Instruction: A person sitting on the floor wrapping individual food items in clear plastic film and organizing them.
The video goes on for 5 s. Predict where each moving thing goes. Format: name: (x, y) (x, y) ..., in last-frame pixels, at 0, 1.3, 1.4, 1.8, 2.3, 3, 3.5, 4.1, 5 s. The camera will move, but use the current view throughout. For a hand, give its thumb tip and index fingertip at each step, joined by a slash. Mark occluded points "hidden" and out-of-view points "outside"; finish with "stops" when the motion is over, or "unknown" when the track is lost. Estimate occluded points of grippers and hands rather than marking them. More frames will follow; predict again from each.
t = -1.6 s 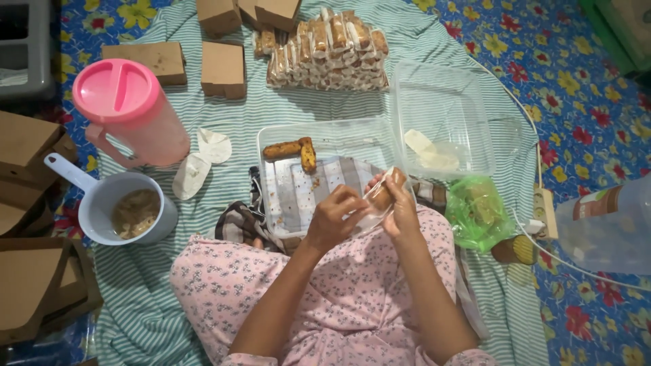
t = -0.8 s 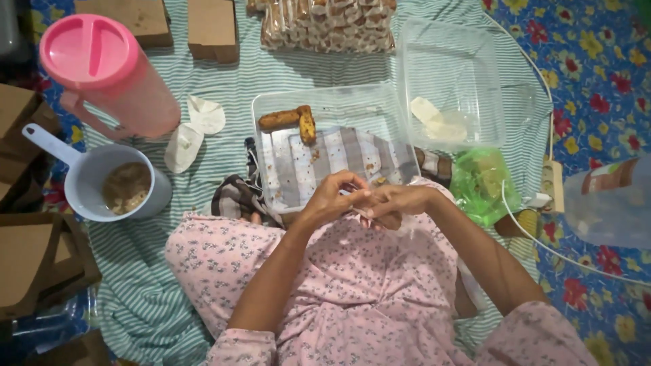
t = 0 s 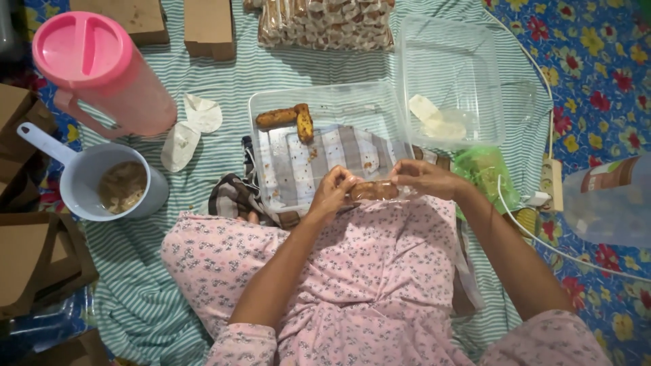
brown pastry with paper liner in clear plastic wrapper: (374, 190) (406, 207) (405, 208) (406, 210) (406, 213) (406, 216) (406, 216) (407, 214) (391, 219)
left hand: (355, 176)/(352, 179) (386, 201)/(383, 202) (386, 203)/(382, 203) (391, 206)/(384, 209) (384, 208)/(380, 213) (386, 216)/(382, 209) (383, 217)/(385, 215) (402, 226)/(396, 204) (380, 222)/(377, 216)
right hand: (391, 179)/(392, 178) (427, 202)/(431, 201) (427, 204)/(431, 203) (425, 209)/(431, 206) (425, 210)/(430, 202) (425, 209)/(430, 201) (426, 208)/(431, 200) (426, 209)/(429, 201) (393, 208)/(387, 184)

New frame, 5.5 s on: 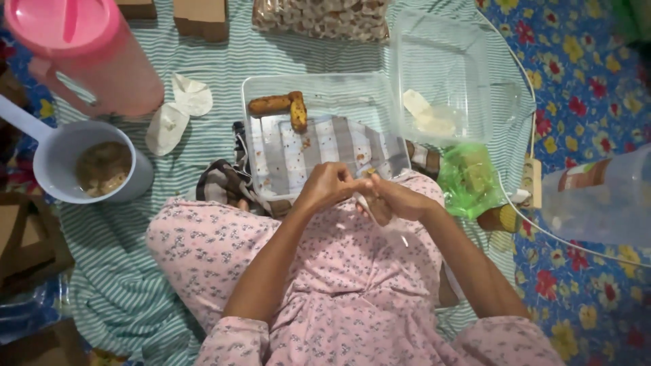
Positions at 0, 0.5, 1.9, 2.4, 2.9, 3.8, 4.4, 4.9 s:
brown pastry with paper liner in clear plastic wrapper: (376, 206) (392, 159) (404, 157) (406, 156) (418, 153) (405, 158) stops
left hand: (367, 188)/(351, 189) (357, 167)/(351, 159) (375, 179)/(374, 176) (374, 180)/(371, 178) (350, 155)/(341, 168) (375, 178)/(374, 167) (370, 178)/(382, 169) (371, 185)/(387, 168)
right hand: (371, 169)/(356, 194) (431, 144)/(396, 136) (444, 150)/(413, 139) (446, 150)/(419, 139) (462, 153)/(435, 133) (444, 155)/(415, 138) (448, 154)/(419, 140) (443, 152)/(416, 136)

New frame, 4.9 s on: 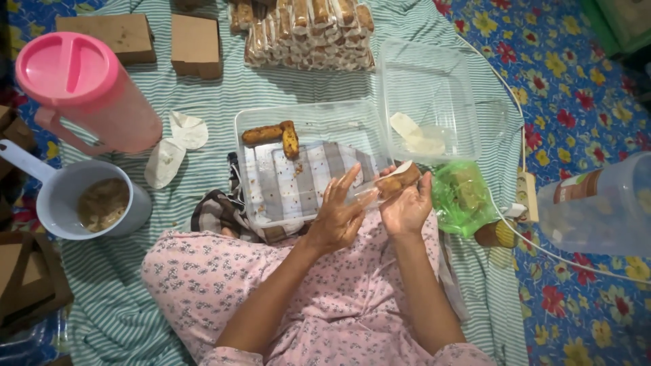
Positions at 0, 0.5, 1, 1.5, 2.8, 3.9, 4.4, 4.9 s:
brown pastry with paper liner in clear plastic wrapper: (397, 180) (400, 181) (398, 182) (399, 183) (412, 184) (408, 188) (380, 196) (371, 210)
left hand: (364, 210)/(379, 193) (367, 212)/(381, 191) (370, 213)/(383, 191) (369, 216)/(382, 197) (354, 196)/(346, 201) (348, 192)/(347, 181) (364, 207)/(374, 189) (344, 197)/(353, 200)
right hand: (434, 174)/(406, 160) (435, 174)/(410, 161) (432, 175)/(409, 162) (408, 179)/(404, 168) (418, 179)/(418, 174) (432, 179)/(412, 170) (405, 186)/(380, 174) (365, 209)/(368, 190)

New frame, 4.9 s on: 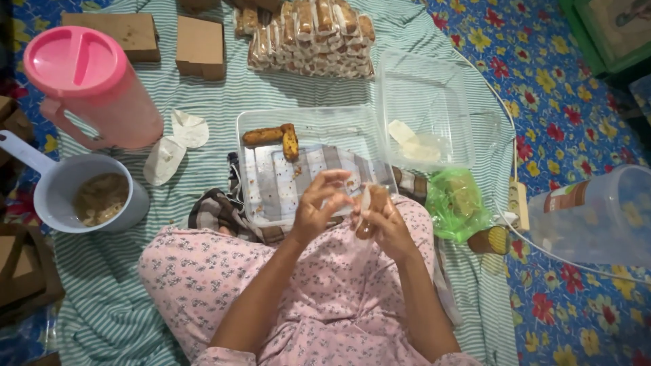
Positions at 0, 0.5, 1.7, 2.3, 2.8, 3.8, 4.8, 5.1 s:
brown pastry with paper liner in clear plastic wrapper: (370, 211) (359, 228) (359, 241) (359, 239) (360, 241) (369, 232) (370, 232) (367, 237)
left hand: (345, 197)/(353, 201) (352, 205)/(357, 201) (350, 205)/(355, 214) (353, 203)/(355, 211) (358, 213)/(358, 218) (358, 224)/(362, 210) (356, 207)/(354, 209) (361, 215)/(363, 217)
right hand: (364, 210)/(368, 192) (352, 233)/(345, 202) (359, 254)/(345, 239) (361, 250)/(350, 238) (360, 252)/(348, 240) (366, 242)/(353, 224) (370, 244)/(356, 226) (369, 250)/(356, 236)

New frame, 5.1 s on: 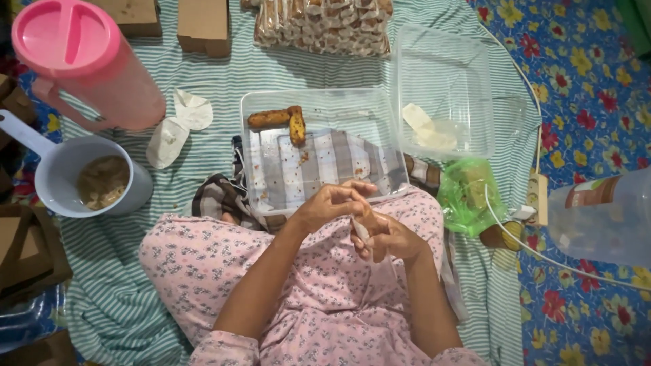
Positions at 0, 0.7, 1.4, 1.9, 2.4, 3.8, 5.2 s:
left hand: (362, 209)/(364, 211) (361, 215)/(366, 212) (359, 202)/(362, 206) (362, 213)/(359, 215) (365, 212)/(364, 213) (360, 210)/(364, 199) (356, 194)/(354, 192)
right hand: (369, 244)/(357, 229) (366, 247)/(355, 236) (364, 248)/(355, 238) (361, 250)/(348, 238) (365, 247)/(352, 234) (369, 236)/(355, 217) (369, 232)/(355, 212)

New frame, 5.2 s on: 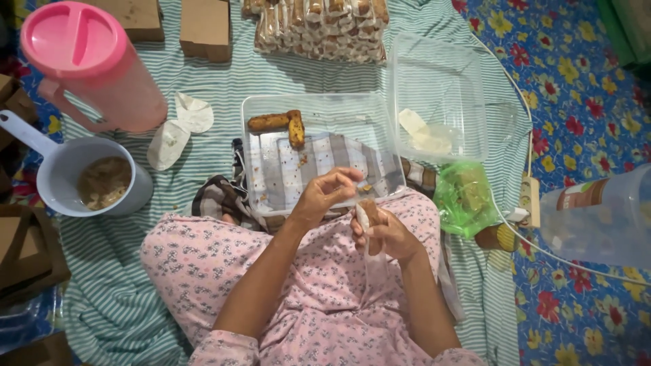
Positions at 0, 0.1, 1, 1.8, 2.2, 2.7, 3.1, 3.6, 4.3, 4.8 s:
brown pastry with paper liner in clear plastic wrapper: (369, 224) (369, 222) (363, 238) (360, 240) (361, 237) (363, 226) (393, 184) stops
left hand: (356, 194)/(353, 192) (361, 203)/(359, 195) (362, 212)/(362, 213) (362, 215)/(361, 215) (359, 199)/(357, 202) (359, 194)/(355, 199) (365, 202)/(363, 192) (367, 199)/(358, 174) (368, 198)/(370, 184) (368, 195)/(371, 184)
right hand: (368, 232)/(354, 212) (367, 230)/(354, 210) (363, 248)/(348, 231) (361, 250)/(345, 232) (363, 247)/(345, 229) (360, 236)/(349, 218) (393, 183)/(399, 164) (387, 188)/(402, 170) (388, 195)/(400, 171) (382, 193)/(399, 168)

